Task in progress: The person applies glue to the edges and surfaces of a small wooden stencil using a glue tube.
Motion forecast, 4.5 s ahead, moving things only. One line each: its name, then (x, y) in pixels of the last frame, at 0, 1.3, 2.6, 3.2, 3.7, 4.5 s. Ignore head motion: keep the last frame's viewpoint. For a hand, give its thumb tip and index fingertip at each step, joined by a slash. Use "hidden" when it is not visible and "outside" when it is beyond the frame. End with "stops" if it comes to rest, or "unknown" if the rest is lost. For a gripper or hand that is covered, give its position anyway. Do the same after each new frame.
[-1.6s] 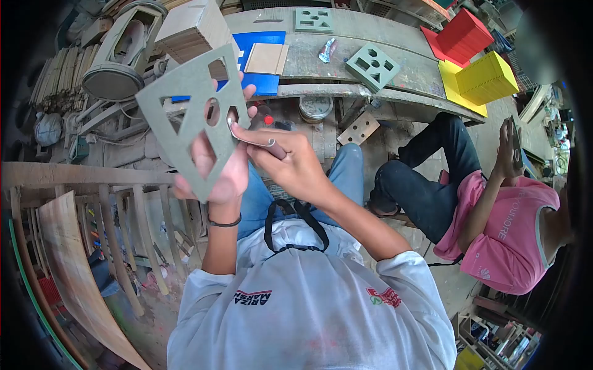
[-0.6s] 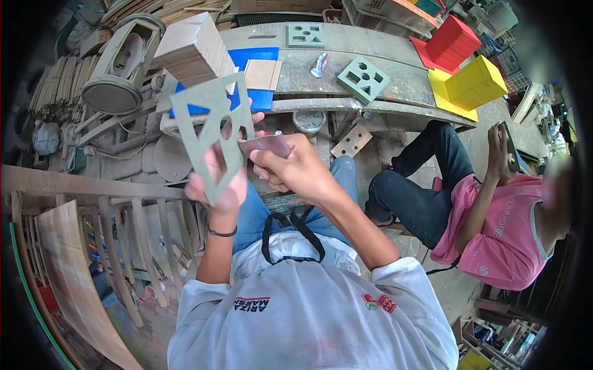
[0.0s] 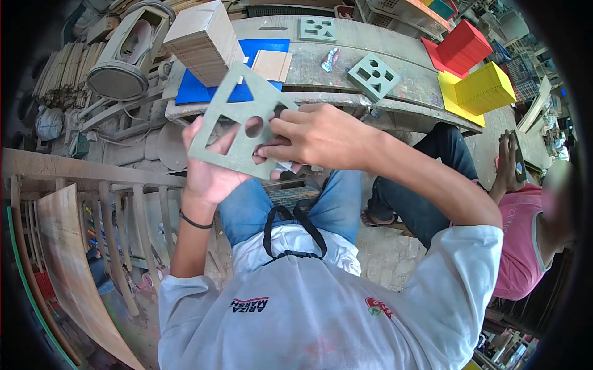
green wooden stencil with shape cutouts: (246, 124) (270, 127) (283, 114) (262, 93) (268, 90) (288, 140)
folded brown sandpaper: hidden (297, 144) (342, 135) (294, 146) (287, 136) hidden
small glue tube: (284, 166) hidden (327, 161) hidden hidden hidden
left hand: (184, 116)/(258, 111) (260, 126)/(264, 122) (245, 125)/(243, 105) (230, 111)/(244, 88) (252, 115)/(259, 92) (269, 128)/(281, 129)
right hand: (294, 159)/(267, 151) (281, 164)/(286, 120) (323, 137)/(320, 119) (288, 152)/(279, 127) (277, 136)/(272, 148) (290, 164)/(276, 152)

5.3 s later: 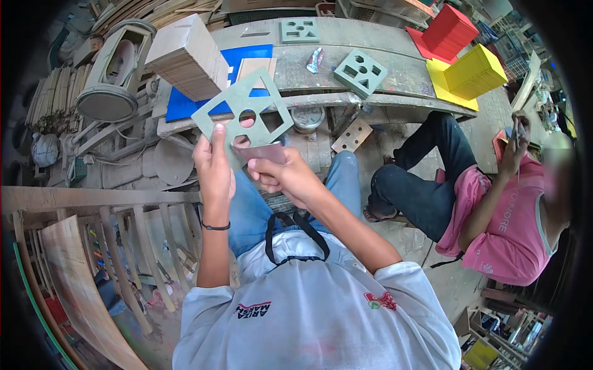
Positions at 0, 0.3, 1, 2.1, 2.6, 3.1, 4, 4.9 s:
green wooden stencil with shape cutouts: (245, 113) (247, 135) (257, 143) (263, 164) (274, 187) (277, 201) (269, 147) (269, 127)
folded brown sandpaper: (260, 154) (330, 104) (322, 112) (339, 117) (330, 139) (321, 160) (358, 125) (291, 140)
left hand: (218, 126)/(232, 122) (217, 131)/(222, 129) (218, 129)/(217, 116) (224, 125)/(239, 129) (246, 133)/(256, 149) (271, 140)/(276, 154) (234, 137)/(240, 140) (253, 161)/(253, 159)
right hand: (253, 165)/(240, 152) (308, 109)/(311, 79) (302, 126)/(301, 98) (333, 132)/(318, 105) (278, 172)/(255, 157) (294, 186)/(274, 177) (337, 136)/(332, 102) (284, 143)/(282, 144)

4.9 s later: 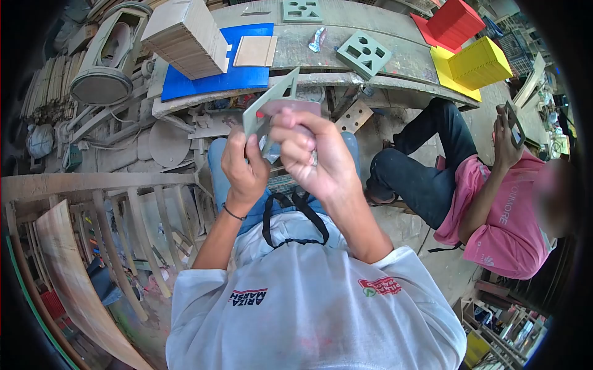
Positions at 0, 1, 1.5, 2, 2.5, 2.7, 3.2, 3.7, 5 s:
green wooden stencil with shape cutouts: (271, 100) (273, 113) (227, 133) (229, 136) (236, 179) (256, 183) (257, 147) (287, 137) (303, 111)
folded brown sandpaper: (295, 111) (289, 121) (299, 115) (284, 106) (273, 162) (297, 157) (333, 110) (344, 115) (362, 104)
small glue tube: hidden hidden (298, 123) (280, 127) (304, 134) (314, 137) (339, 145) hidden (344, 133)
left hand: (253, 135)/(252, 134) (237, 119)/(242, 120) (248, 129)/(263, 136) (247, 124)/(268, 130) (254, 99)/(253, 127) (248, 102)/(241, 125) (234, 88)/(219, 91) (249, 101)/(258, 103) (255, 130)/(257, 128)
right hand: (287, 114)/(285, 115) (288, 138)/(264, 118) (310, 129)/(277, 101) (301, 133)/(261, 102) (260, 177)/(247, 183) (302, 156)/(290, 165) (322, 116)/(314, 81) (320, 113)/(311, 88) (345, 94)/(339, 76)

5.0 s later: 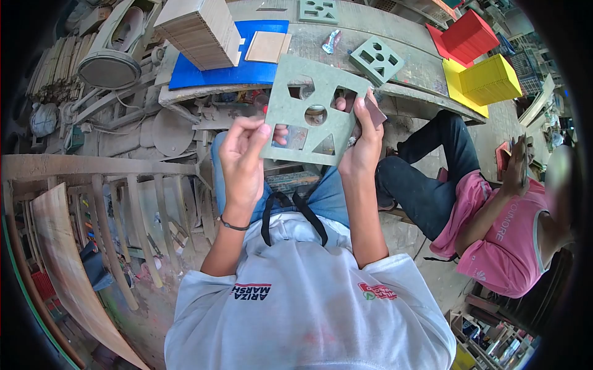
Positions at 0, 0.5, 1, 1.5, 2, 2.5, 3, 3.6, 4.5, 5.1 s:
green wooden stencil with shape cutouts: (315, 113) (315, 97) (292, 114) (299, 92) (256, 125) (281, 92) (273, 87) (286, 110) (321, 9) (319, 6)
folded brown sandpaper: (374, 111) (370, 114) (353, 116) (357, 115) (347, 124) (343, 92) (332, 103) (325, 123) hidden hidden
small glue tube: (353, 139) hidden hidden hidden hidden hidden hidden (324, 151) hidden hidden
left hand: (265, 128)/(266, 125) (267, 131)/(269, 127) (235, 100)/(239, 99) (239, 109)/(248, 108) (258, 108)/(268, 110) (263, 119)/(278, 118) (289, 112)/(301, 117) (298, 135)/(308, 144) (245, 137)/(239, 133) (244, 137)/(238, 133)
right hand: (358, 100)/(353, 81) (361, 100)/(363, 86) (324, 107)/(323, 91) (332, 104)/(331, 91) (326, 129)/(325, 104) (323, 96)/(321, 82) (318, 107)/(320, 95) (308, 124)/(305, 115) (339, 7)/(339, 7) (364, 71)/(369, 62)

